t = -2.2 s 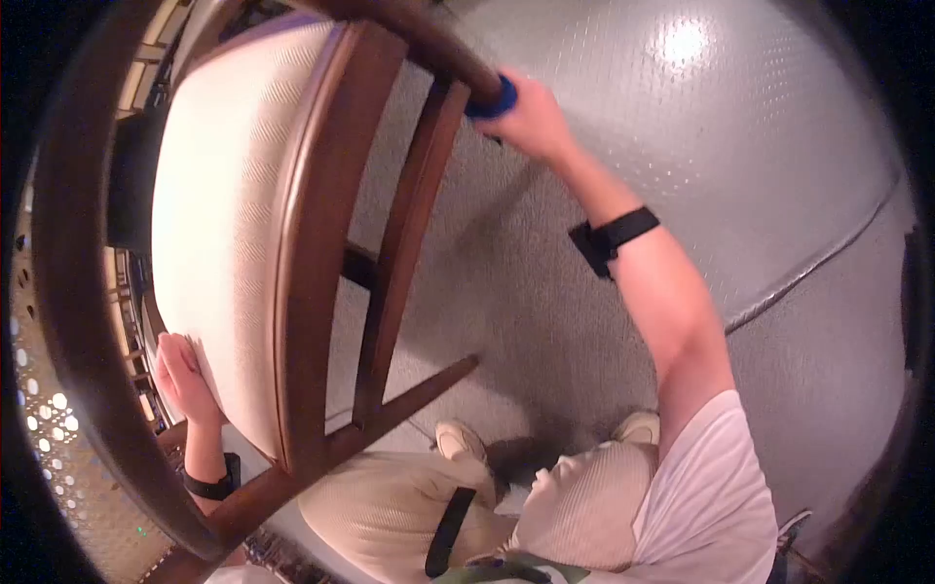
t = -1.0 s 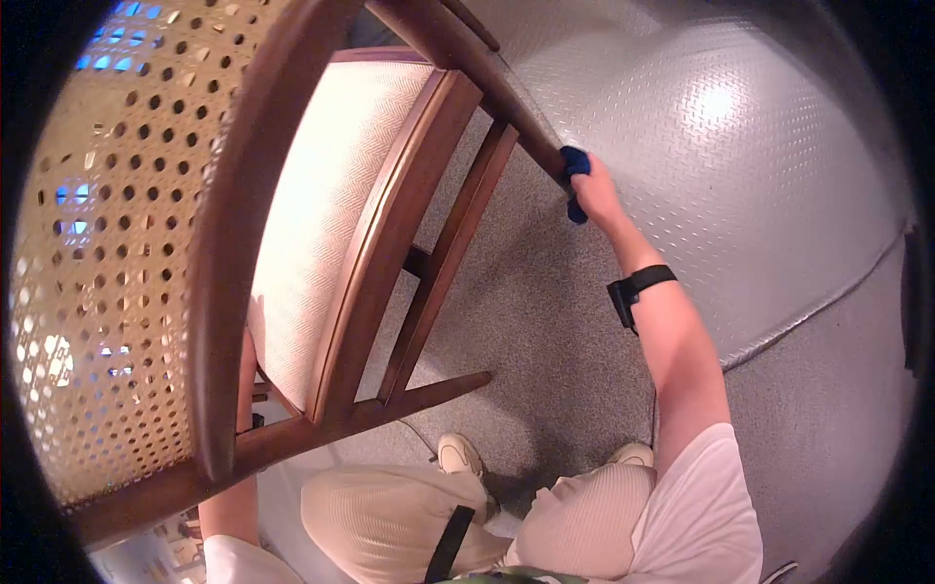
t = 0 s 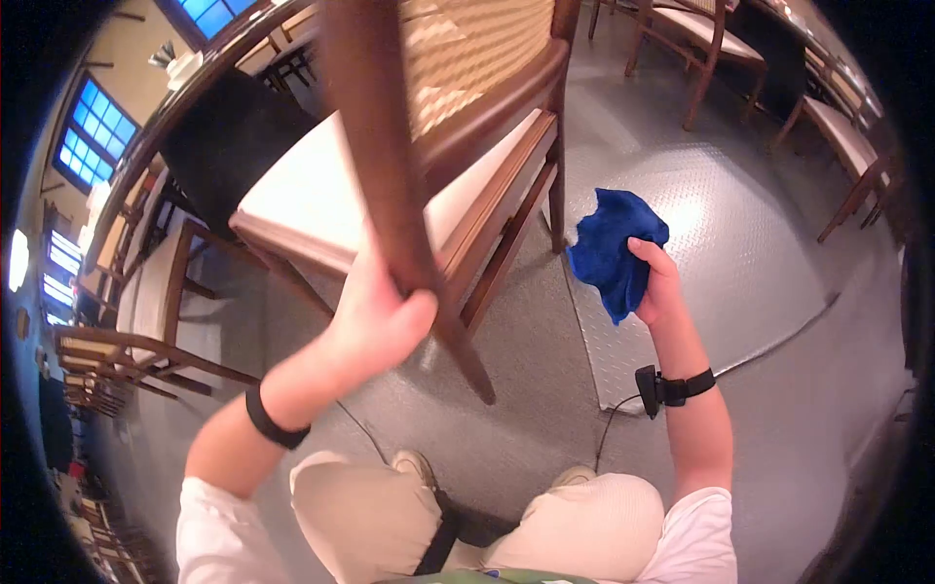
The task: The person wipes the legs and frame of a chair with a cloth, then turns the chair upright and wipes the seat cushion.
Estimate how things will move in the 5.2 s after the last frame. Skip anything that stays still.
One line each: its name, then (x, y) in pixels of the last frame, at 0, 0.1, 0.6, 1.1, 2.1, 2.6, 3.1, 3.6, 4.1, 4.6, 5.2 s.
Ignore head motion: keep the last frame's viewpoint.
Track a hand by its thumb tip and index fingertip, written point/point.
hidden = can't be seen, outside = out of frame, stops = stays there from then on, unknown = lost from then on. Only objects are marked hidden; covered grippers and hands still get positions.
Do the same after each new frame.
wooden chair with cream seat and cane back: (402, 197) (404, 170) (408, 192) (429, 191) (456, 201) (456, 201) (456, 201) (456, 201) (440, 199) (450, 196) (452, 201)
blue cloth: (614, 251) (605, 253) (528, 307) (506, 318) (455, 342) (451, 356) (443, 341) (466, 313) (507, 261) (472, 263) (514, 278)
left hand: (416, 288)/(421, 233) (438, 246)/(440, 193) (465, 294)/(464, 275) (513, 268)/(503, 231) (427, 339)/(455, 337) (402, 344)/(434, 331) (441, 325)/(475, 328) (462, 295)/(493, 296) (518, 252)/(533, 249) (475, 259)/(500, 252) (520, 278)/(538, 280)
right hand: (632, 241)/(607, 221) (625, 244)/(602, 217) (536, 268)/(516, 278) (524, 217)/(513, 215) (457, 329)/(449, 326) (510, 352)/(495, 343) (500, 338)/(493, 332) (568, 229)/(591, 199) (543, 209)/(562, 197) (542, 211)/(552, 203) (554, 204)/(570, 196)

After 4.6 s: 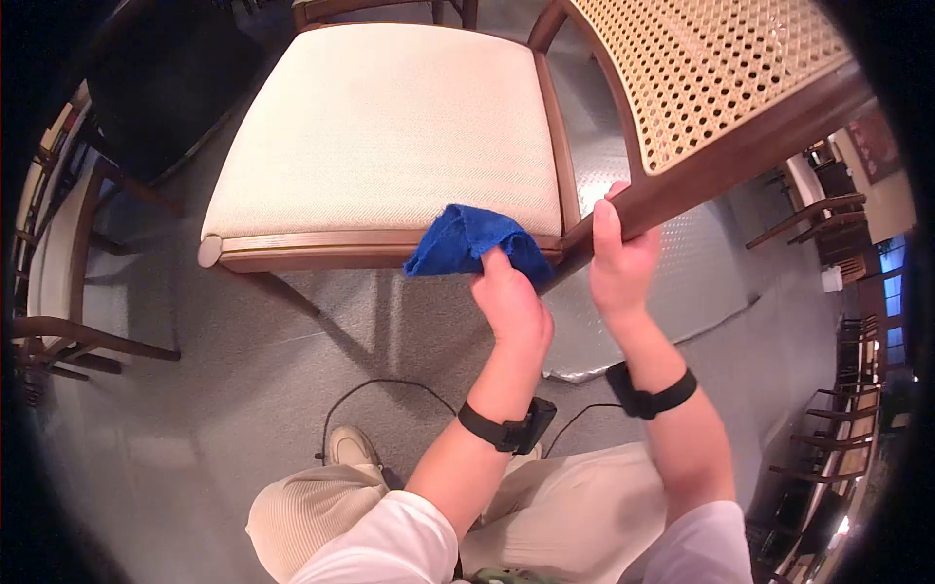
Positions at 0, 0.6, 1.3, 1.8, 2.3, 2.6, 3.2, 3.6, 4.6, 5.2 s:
wooden chair with cream seat and cane back: (416, 146) (414, 153) (406, 159) (406, 166) (397, 166) (415, 174) (426, 182) (429, 174) (397, 156) (397, 163)
blue cloth: (472, 241) (509, 261) (537, 254) (277, 252) (412, 252) (239, 257) (465, 253) (429, 250) (250, 332) (205, 271)
left hand: (479, 237)/(505, 232) (521, 263)/(536, 267) (548, 261)/(533, 253) (277, 250)/(308, 248) (424, 255)/(431, 253) (219, 249)/(247, 223) (491, 258)/(479, 243) (462, 248)/(452, 244) (249, 341)/(254, 306) (216, 249)/(221, 228)
right hand: (596, 207)/(603, 198) (610, 203)/(619, 195) (616, 201)/(620, 193) (617, 204)/(613, 192) (619, 200)/(620, 192) (616, 200)/(620, 194) (606, 211)/(616, 194) (576, 235)/(603, 207) (596, 235)/(614, 206) (607, 227)/(615, 206)

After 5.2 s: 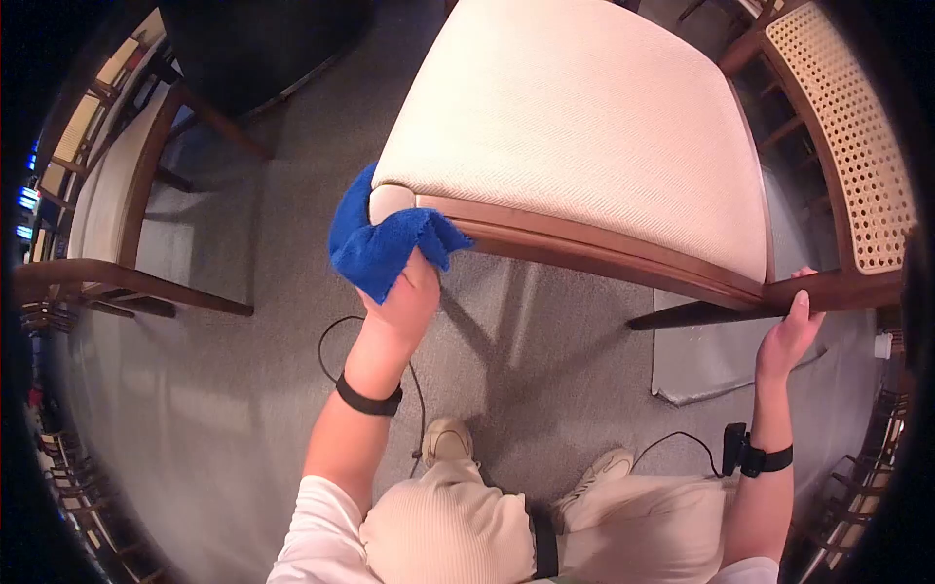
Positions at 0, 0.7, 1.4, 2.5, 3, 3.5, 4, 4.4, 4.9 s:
wooden chair with cream seat and cane back: (592, 153) (586, 149) (601, 171) (575, 180) (621, 200) (629, 210) (657, 289) stops
blue cloth: (380, 241) (405, 257) (417, 255) (411, 289) (404, 288) (467, 362) (533, 379) (522, 380) (528, 398)
left hand: (411, 212)/(413, 182) (441, 241)/(412, 189) (445, 235)/(398, 204) (442, 273)/(417, 246) (431, 269)/(412, 249) (487, 360)/(492, 337) (529, 362)/(551, 382) (540, 397)/(554, 368) (543, 417)/(557, 390)
right hand: (803, 291)/(806, 271) (806, 296)/(805, 272) (803, 292)/(805, 272) (807, 297)/(808, 269) (797, 284)/(800, 268) (815, 283)/(822, 280) (804, 323)/(803, 343) (745, 328)/(748, 329) (759, 334)/(757, 340)

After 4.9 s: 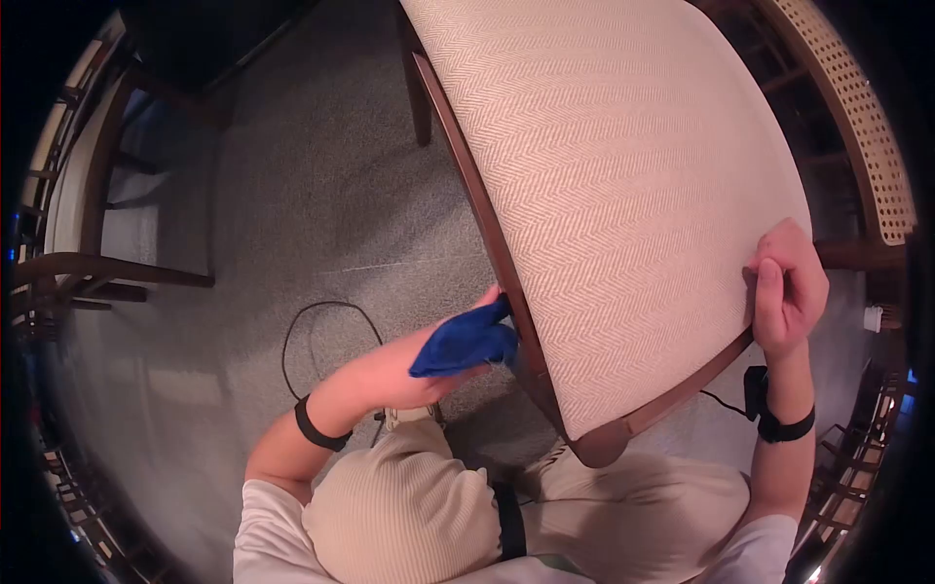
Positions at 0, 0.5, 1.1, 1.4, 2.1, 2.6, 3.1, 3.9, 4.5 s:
blue cloth: (467, 342) (478, 350) (490, 325) (491, 323) (410, 298) (407, 313) (462, 318) (525, 334) (500, 196)
left hand: (488, 366)/(505, 331) (476, 335)/(480, 305) (476, 306)/(500, 323) (476, 318)/(500, 321) (372, 278)/(412, 264) (412, 304)/(446, 295) (479, 337)/(492, 307) (542, 346)/(544, 352) (506, 180)/(530, 184)

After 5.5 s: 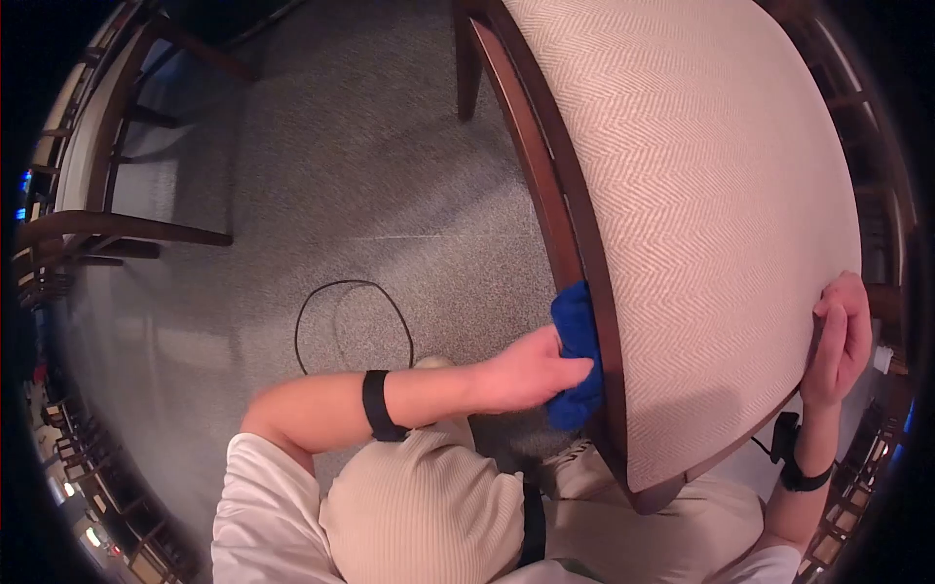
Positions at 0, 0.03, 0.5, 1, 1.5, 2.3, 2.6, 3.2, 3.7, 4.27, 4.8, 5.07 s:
blue cloth: (579, 355) (578, 352) (564, 289) (521, 99) (522, 177) (505, 60) (522, 137) (538, 169) (524, 119) (575, 282) (591, 326) (585, 311)
left hand: (595, 353)/(612, 343) (595, 352)/(612, 340) (579, 292)/(598, 284) (515, 94)/(533, 105) (535, 153)/(540, 159) (501, 50)/(513, 78) (530, 118)/(546, 127) (552, 158)/(567, 174) (535, 115)/(550, 141) (580, 311)/(599, 278) (597, 379)/(604, 357) (598, 337)/(604, 330)

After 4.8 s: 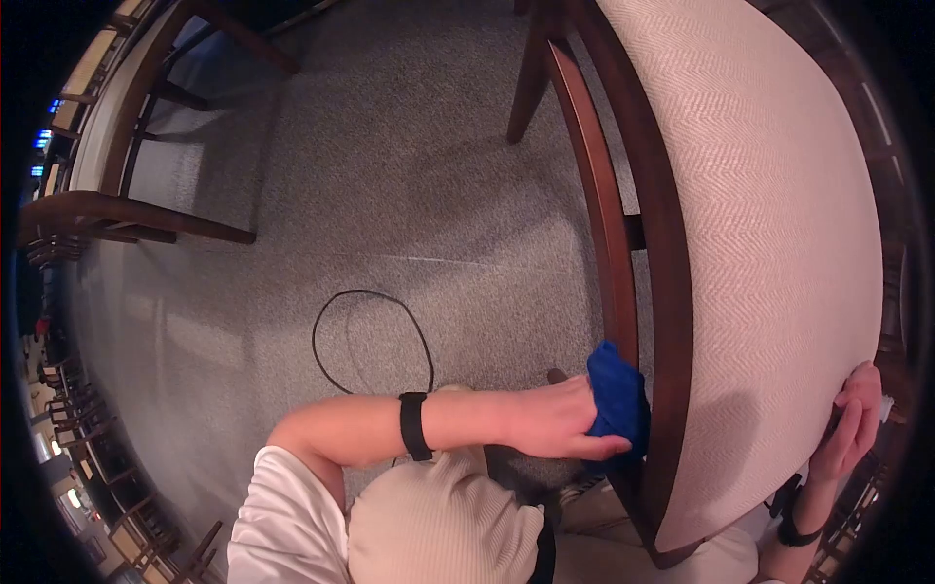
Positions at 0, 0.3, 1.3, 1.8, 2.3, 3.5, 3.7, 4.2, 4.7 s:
blue cloth: (619, 399) (616, 385) (617, 281) (606, 386) (579, 377) (601, 327) (607, 284) (614, 292) (550, 259)
left hand: (618, 451)/(626, 427) (626, 414)/(630, 403) (654, 305)/(663, 263) (602, 414)/(601, 401) (584, 403)/(596, 387) (620, 351)/(634, 329) (622, 254)/(632, 257) (640, 308)/(643, 287) (553, 285)/(556, 267)
right hand: (853, 402)/(845, 406) (851, 403)/(842, 405) (857, 398)/(847, 405) (862, 427)/(848, 422) (867, 419)/(842, 416) (861, 411)/(852, 395) (858, 415)/(845, 422) (859, 418)/(843, 427) (852, 404)/(846, 425)

